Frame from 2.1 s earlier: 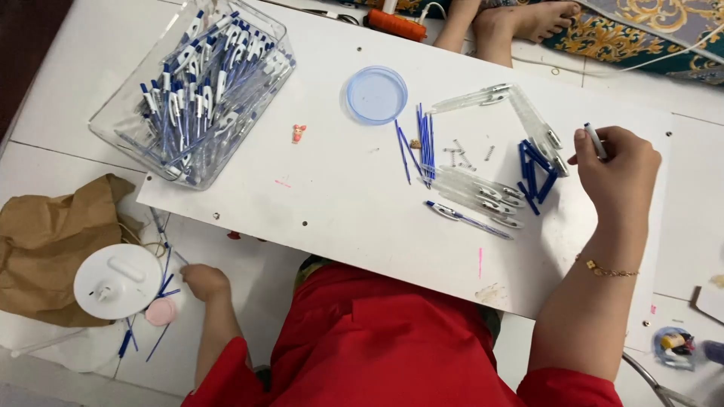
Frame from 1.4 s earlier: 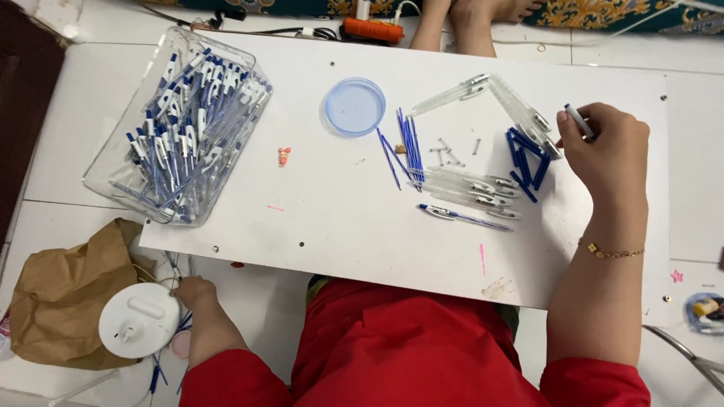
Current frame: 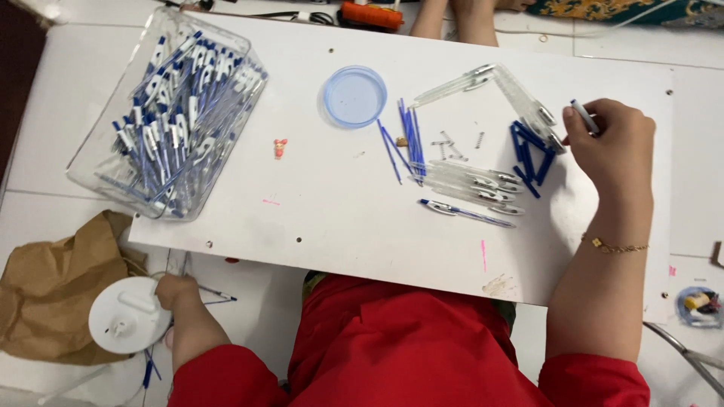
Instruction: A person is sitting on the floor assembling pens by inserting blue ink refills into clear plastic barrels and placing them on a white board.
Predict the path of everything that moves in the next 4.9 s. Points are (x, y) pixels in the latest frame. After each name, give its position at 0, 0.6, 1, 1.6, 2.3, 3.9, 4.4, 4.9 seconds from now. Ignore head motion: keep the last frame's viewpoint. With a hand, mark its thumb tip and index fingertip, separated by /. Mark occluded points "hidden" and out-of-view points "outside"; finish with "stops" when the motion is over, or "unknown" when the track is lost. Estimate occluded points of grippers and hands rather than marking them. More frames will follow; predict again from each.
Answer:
blue and white pen: (585, 116) (548, 131) (583, 131) (622, 111) (602, 145) stops
clear-barrel pen with white clip: hidden hidden hidden (423, 122) (420, 104) (517, 86) (532, 86) (549, 74)
clear-barrel pen with white clip: (184, 269) (174, 286) (215, 225) (335, 44) (326, 61) hidden hidden hidden
left hand: (188, 276)/(177, 284) (135, 296)/(130, 298) unknown
right hand: (572, 113)/(577, 116) (537, 124)/(531, 129) (583, 130)/(587, 134) (619, 121)/(615, 119) (463, 152)/(466, 131) (557, 90)/(546, 82) (572, 87)/(559, 88) (572, 71)/(569, 66)

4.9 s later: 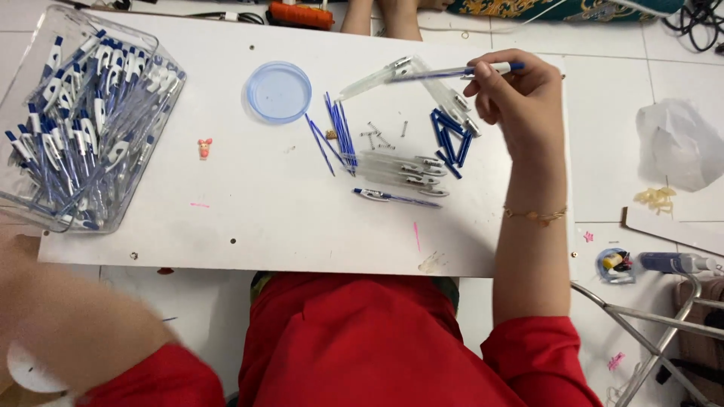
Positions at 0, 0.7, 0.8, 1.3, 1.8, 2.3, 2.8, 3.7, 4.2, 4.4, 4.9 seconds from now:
clear-barrel pen with white clip: (458, 72) (396, 107) (389, 101) (360, 117) (358, 116) (325, 100) (332, 110) (278, 58) (385, 146) (381, 148) (392, 177)
clear-barrel pen with white clip: hidden (346, 122) (332, 113) (318, 110) (313, 108) (288, 92) (322, 113) (231, 58) (362, 127) (356, 128) (334, 114)
blue pen plunger: hidden hidden (441, 93) (460, 114) hidden hidden hidden hidden hidden hidden hidden
blue ink refill: hidden hidden hidden hidden hidden (412, 121) (416, 119) (332, 122) hidden hidden hidden
right hand: (477, 69)/(474, 64) (438, 81)/(433, 112) (454, 82)/(456, 109) (463, 99)/(460, 97) (398, 132)/(394, 136) (446, 121)/(434, 112) (445, 111)/(437, 107) (336, 94)/(333, 85) (410, 136)/(407, 129) (405, 161)/(399, 153) (396, 172)/(396, 159)

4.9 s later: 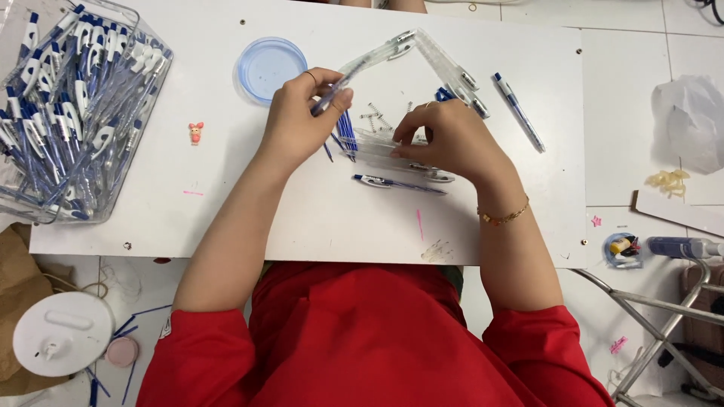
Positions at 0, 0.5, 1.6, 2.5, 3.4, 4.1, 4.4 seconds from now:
clear-barrel pen with white clip: (334, 93) (333, 67) (495, 62) (476, 89) (455, 93) (426, 96) (425, 99)
blue pen plunger: hidden hidden (370, 106) (358, 104) (379, 124) (328, 86) (353, 75)
blue ink refill: hidden hidden (412, 89) (404, 88) (394, 104) hidden hidden
left hand: (352, 94)/(346, 86) (325, 87)/(337, 91) (349, 118)/(352, 126) (337, 115)/(342, 117) (363, 128)/(365, 133) (313, 82)/(303, 94) (336, 80)/(331, 87)
right hand: (400, 155)/(400, 142) (461, 91)/(457, 93) (531, 42)/(506, 55) (438, 74)/(439, 73) (425, 82)/(423, 94) (412, 102)/(421, 110) (402, 104)/(407, 107)

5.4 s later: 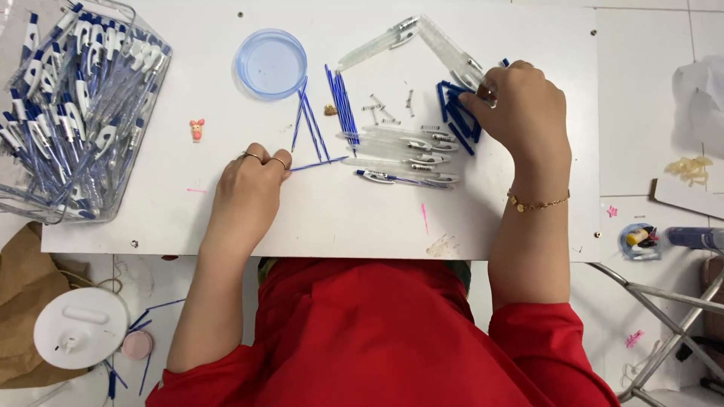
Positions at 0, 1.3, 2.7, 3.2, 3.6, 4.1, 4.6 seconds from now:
clear plastic box of pens: (75, 109) (86, 107) (57, 108) stops
clear-barrel pen with white clip: (486, 90) (498, 56) (388, 193) stops
bunch of blue and white pens: hidden hidden (71, 94) (64, 102) (51, 95) hidden hidden
left hand: (281, 172)/(283, 157) (45, 82)/(16, 78) (100, 126)/(67, 147) (87, 130)/(66, 132) (57, 127)/(34, 127) unknown
right hand: (470, 97)/(487, 98) (487, 57)/(497, 79) (394, 133)/(401, 126) (360, 220)/(329, 163) (368, 184)/(355, 132) (372, 174)/(370, 127) (380, 157)/(382, 123)

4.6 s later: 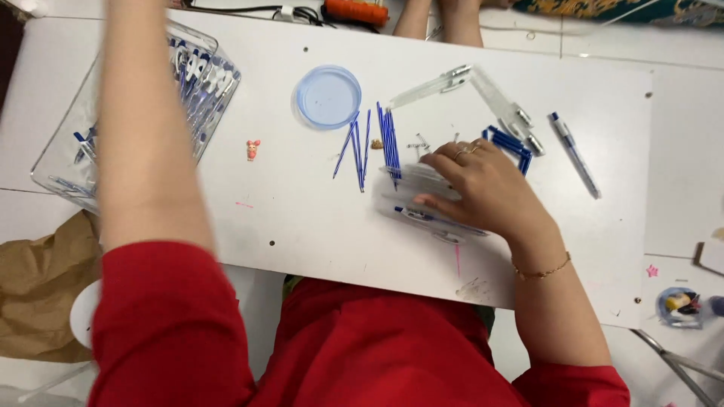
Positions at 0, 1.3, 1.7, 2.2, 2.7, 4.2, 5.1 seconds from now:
clear plastic box of pens: (153, 113) (153, 113) (134, 130) (141, 130) (141, 130) (137, 133) (176, 154)
left hand: (131, 35)/(118, 25) (162, 135)/(126, 94) (169, 122)/(126, 70) (110, 240)/(84, 219) outside (147, 168)/(109, 153) (192, 193)/(152, 212)
right hand: (419, 199)/(424, 166) (429, 188)/(434, 173) (435, 191)/(438, 175) stops

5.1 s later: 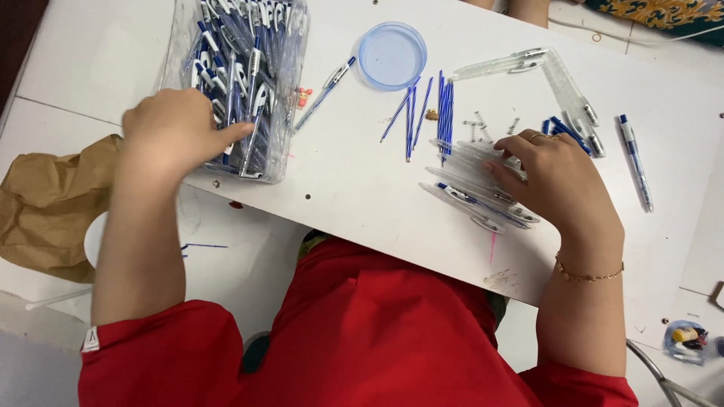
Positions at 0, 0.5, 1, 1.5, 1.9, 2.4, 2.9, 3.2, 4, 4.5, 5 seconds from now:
clear plastic box of pens: (235, 85) (230, 89) (223, 84) (188, 78) (192, 87) (192, 87) (192, 83) (190, 76) (198, 78) (200, 88) (200, 88)
blue and white pen: hidden hidden hidden hidden hidden (243, 151) (231, 155) (231, 155) (231, 155) (184, 175) (16, 211)
left hand: (246, 128)/(204, 140) (252, 193)/(260, 134) (280, 178)/(222, 124) (272, 151)/(218, 115) (163, 122)/(187, 77) (222, 109)/(250, 100) (125, 12)/(98, 16) (167, 2)/(138, 9) (178, 82)/(157, 87) (188, 199)/(193, 200) (2, 247)/(16, 269)

